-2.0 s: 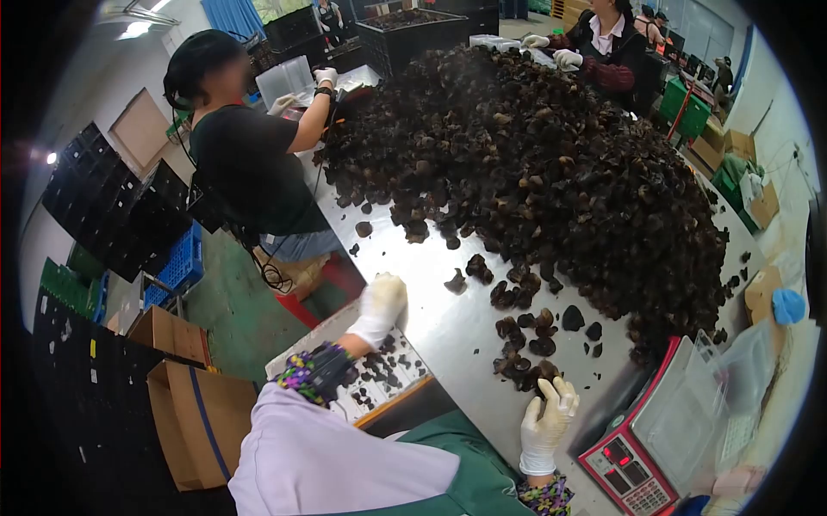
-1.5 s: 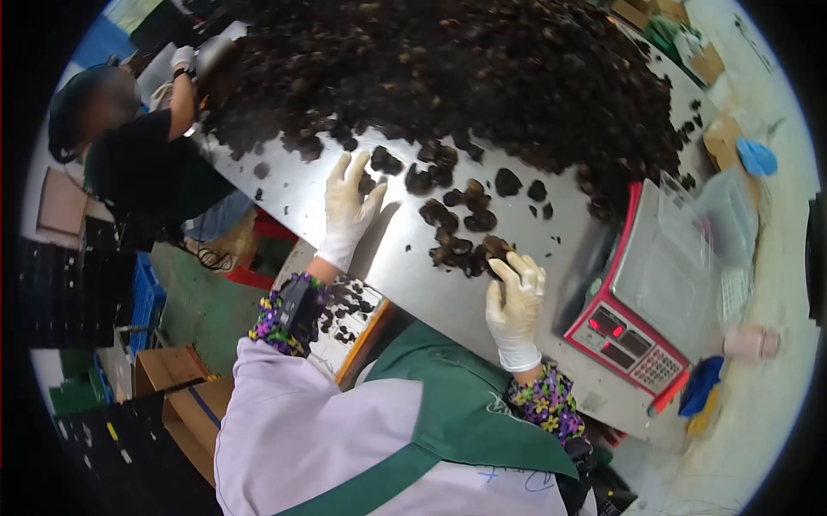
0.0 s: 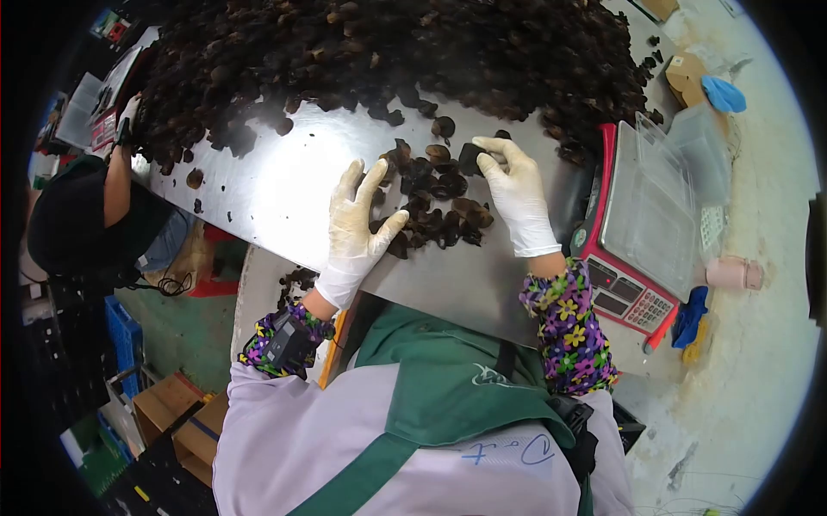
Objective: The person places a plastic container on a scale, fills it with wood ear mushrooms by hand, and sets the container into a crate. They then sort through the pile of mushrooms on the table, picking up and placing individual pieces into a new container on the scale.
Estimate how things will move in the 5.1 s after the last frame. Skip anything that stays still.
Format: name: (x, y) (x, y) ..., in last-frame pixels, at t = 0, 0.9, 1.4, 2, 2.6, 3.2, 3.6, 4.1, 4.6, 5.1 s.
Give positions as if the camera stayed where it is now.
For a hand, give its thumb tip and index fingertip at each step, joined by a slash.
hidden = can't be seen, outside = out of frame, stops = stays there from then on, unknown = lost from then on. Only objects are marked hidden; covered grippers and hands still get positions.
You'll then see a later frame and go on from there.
handful of wood ear mushrooms: (432, 200) (432, 200) (432, 200) (433, 185) (429, 195) (429, 197) (427, 201) (426, 202) (422, 203) (410, 201)
left hand: (404, 218)/(377, 164) (426, 249)/(420, 225) (284, 260)/(232, 248) (451, 191)/(429, 125) (437, 159)/(423, 117) (439, 135)/(441, 127) (427, 232)/(412, 168) (418, 214)/(401, 159) (406, 194)/(408, 179) (368, 179)/(366, 173)
right hand: (479, 157)/(478, 145) (445, 225)/(434, 227) (449, 260)/(486, 189) (420, 231)/(454, 144) (424, 237)/(451, 146) (426, 245)/(455, 157) (422, 242)/(450, 150) (422, 247)/(449, 159) unknown

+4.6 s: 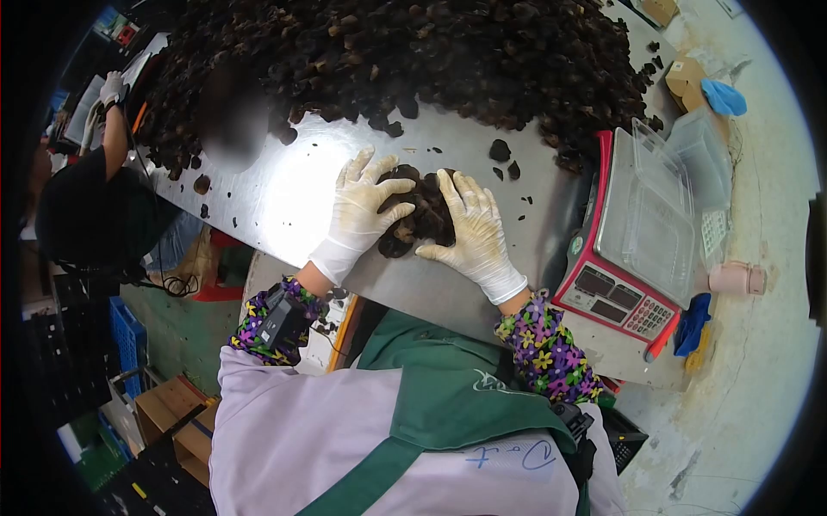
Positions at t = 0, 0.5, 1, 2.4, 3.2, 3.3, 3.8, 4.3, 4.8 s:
handful of wood ear mushrooms: (419, 212) (407, 210) (405, 212) (685, 254) (668, 251) (668, 251) (657, 248) (665, 252) (667, 253)
left hand: (404, 203)/(406, 188) (366, 187)/(364, 182) (323, 254)/(286, 223) (712, 203)/(703, 208) (639, 207)/(651, 197) (657, 223)/(668, 215) (640, 228)/(646, 222) (667, 218)/(677, 218) (668, 245)/(672, 240)

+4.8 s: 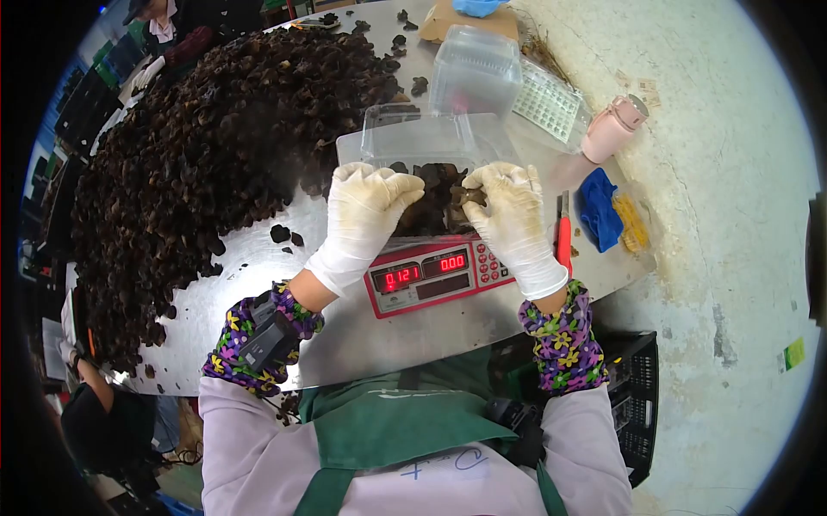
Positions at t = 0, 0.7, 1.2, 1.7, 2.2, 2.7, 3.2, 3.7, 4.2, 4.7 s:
left hand: (414, 194)/(414, 187) (306, 224)/(304, 223) (240, 351)/(207, 334) (283, 311)/(273, 279) (242, 379)/(210, 359) (139, 394)/(123, 374) (179, 162)/(162, 153) (281, 269)/(267, 235) (230, 319)/(220, 303) (311, 344)/(301, 319)
right hand: (467, 203)/(471, 186) (464, 215)/(473, 179) (338, 347)/(316, 321) (286, 283)/(281, 248) (306, 318)/(308, 272) (209, 435)/(189, 412) (320, 313)/(309, 275) (316, 321)/(302, 275) (314, 309)/(296, 275) (313, 324)/(296, 293)

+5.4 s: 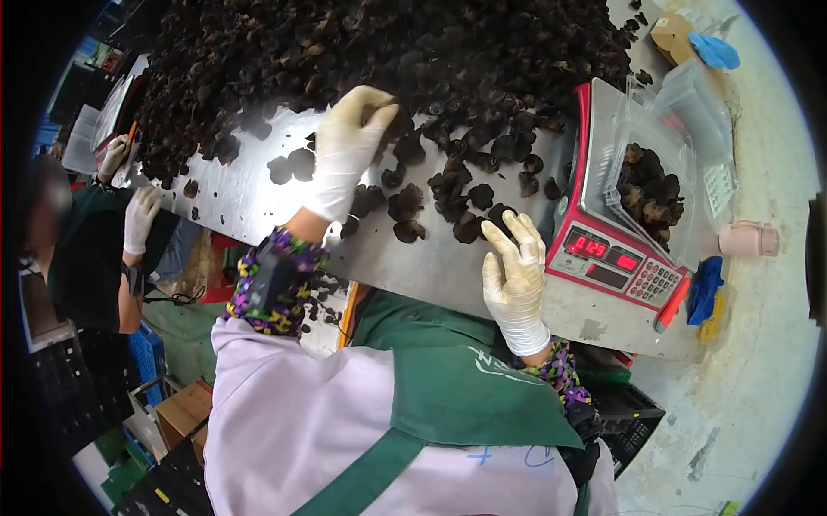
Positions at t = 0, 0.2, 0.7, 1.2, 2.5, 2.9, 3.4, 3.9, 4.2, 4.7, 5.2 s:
small bunch of wood ear mushrooms: (388, 206) (388, 206) (388, 206) (388, 206) (426, 209) (443, 221) (625, 178) (647, 166) stops
left hand: (395, 108)/(386, 104) (339, 143)/(355, 143) (322, 177)/(339, 168) (226, 257)/(214, 246) (444, 232)/(428, 175) (456, 245)/(463, 220) (653, 201)/(674, 185) (682, 201)/(694, 160) (591, 192)/(599, 173) (556, 281)/(572, 275) (537, 282)/(552, 278)
right hand: (491, 257)/(489, 225) (464, 233)/(456, 211) (436, 197)/(439, 193) (422, 210)/(418, 194) (478, 265)/(495, 220) (501, 287)/(505, 259) (632, 324)/(645, 312) (679, 315)/(696, 303) (658, 313)/(675, 296) (543, 355)/(544, 348) (576, 352)/(572, 343)

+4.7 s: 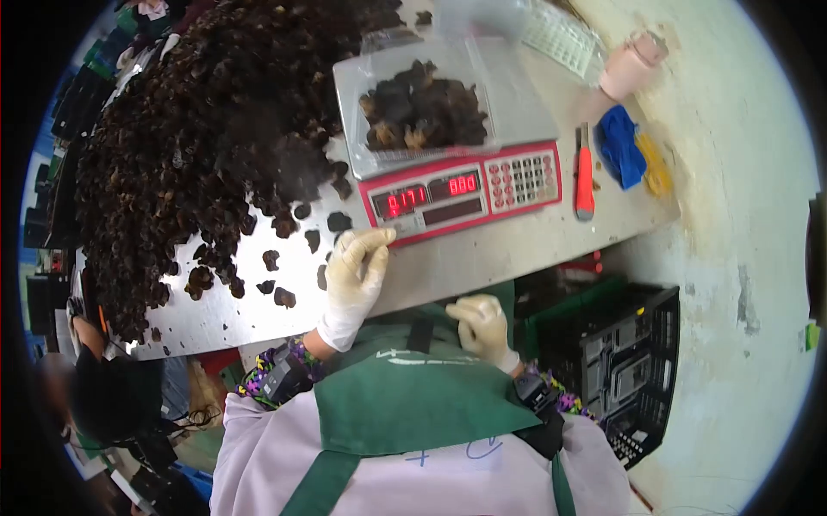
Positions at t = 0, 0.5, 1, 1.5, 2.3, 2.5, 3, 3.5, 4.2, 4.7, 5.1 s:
clear plastic clamshell container: (421, 101) (421, 101) (421, 101) (421, 101) (422, 116) (425, 116) (442, 93) (533, 204) (631, 382) hidden hidden
handful of wood ear mushrooms: (425, 117) (425, 117) (425, 117) (425, 117) (425, 117) (425, 117) (425, 117) (547, 217) hidden hidden hidden
left hand: (382, 251)/(388, 237) (372, 262)/(380, 251) (428, 318)/(431, 277) (324, 207)/(313, 174) (346, 143)/(354, 134) (345, 123)/(344, 144) (385, 140)/(369, 140) (473, 274)/(473, 259) (371, 233)/(373, 218) (267, 294)/(251, 286) (276, 291)/(262, 280)
right hand: (461, 318)/(450, 311) (492, 297)/(482, 291) (439, 325)/(436, 303) (522, 83)/(506, 74) (481, 135)/(494, 138) (497, 134)/(495, 141) (501, 140)/(502, 139) (558, 244)/(551, 215) (662, 376)/(665, 390) (521, 9)/outside outside

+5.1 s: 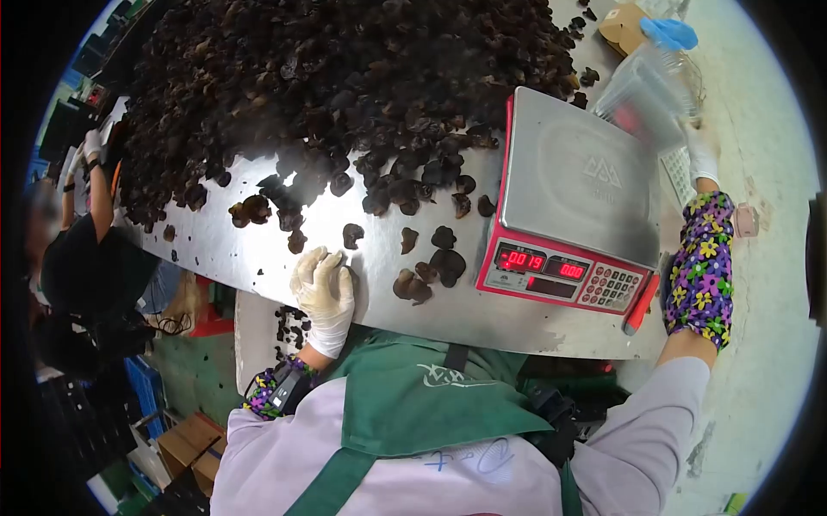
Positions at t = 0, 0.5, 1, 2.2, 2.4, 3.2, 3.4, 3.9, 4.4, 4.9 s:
clear plastic clamshell container: (672, 85) (587, 169) (580, 171) stops
handful of wood ear mushrooms: hidden hidden (388, 236) (360, 243) (360, 243) (360, 243) (360, 243) (374, 240) (393, 247) (616, 208)
left hand: (343, 269)/(335, 253) (455, 176)/(461, 151) (390, 193)/(388, 160) (325, 209)/(325, 201) (336, 207)/(329, 179) (348, 200)/(346, 186) (336, 231)/(334, 214) (393, 233)/(383, 187) (388, 200)/(397, 198) (602, 149)/(596, 152)
right hand: (681, 114)/(689, 119) (585, 256)/(588, 229) (402, 295)/(419, 239) (399, 278)/(431, 225) (388, 254)/(406, 197) (407, 289)/(410, 244) (405, 303)/(429, 251) (382, 269)/(406, 200) (387, 251)/(408, 197) (570, 208)/(621, 155)

